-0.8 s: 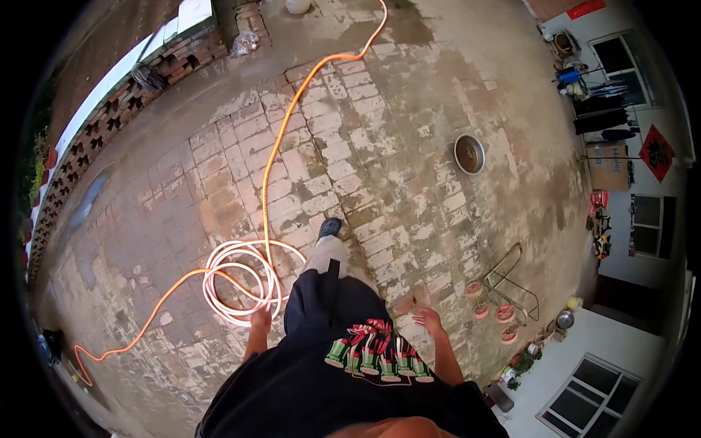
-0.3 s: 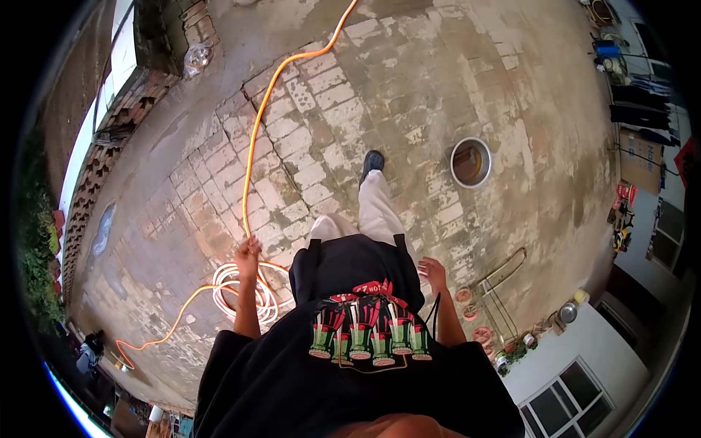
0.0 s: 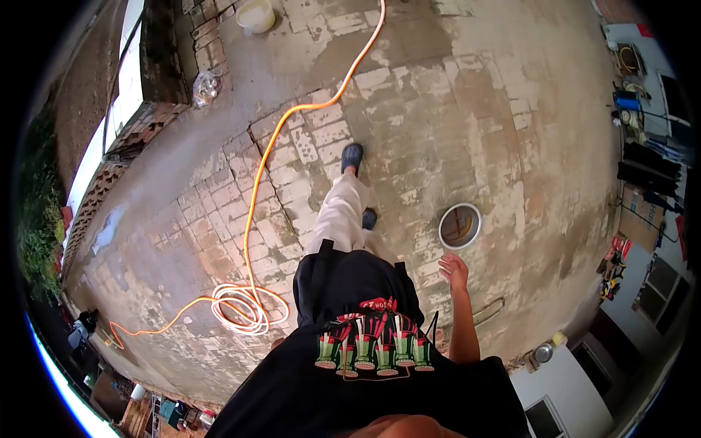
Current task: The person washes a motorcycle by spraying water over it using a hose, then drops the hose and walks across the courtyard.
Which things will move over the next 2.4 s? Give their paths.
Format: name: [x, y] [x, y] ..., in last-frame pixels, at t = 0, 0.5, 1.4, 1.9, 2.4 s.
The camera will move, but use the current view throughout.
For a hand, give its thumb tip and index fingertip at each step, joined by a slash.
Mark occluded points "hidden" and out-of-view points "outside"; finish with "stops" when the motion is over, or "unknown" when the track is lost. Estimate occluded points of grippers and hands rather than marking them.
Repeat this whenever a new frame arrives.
left hand: [289, 322]/[289, 318] outside outside unknown
right hand: [452, 258]/[448, 253] [449, 75]/[444, 77] unknown

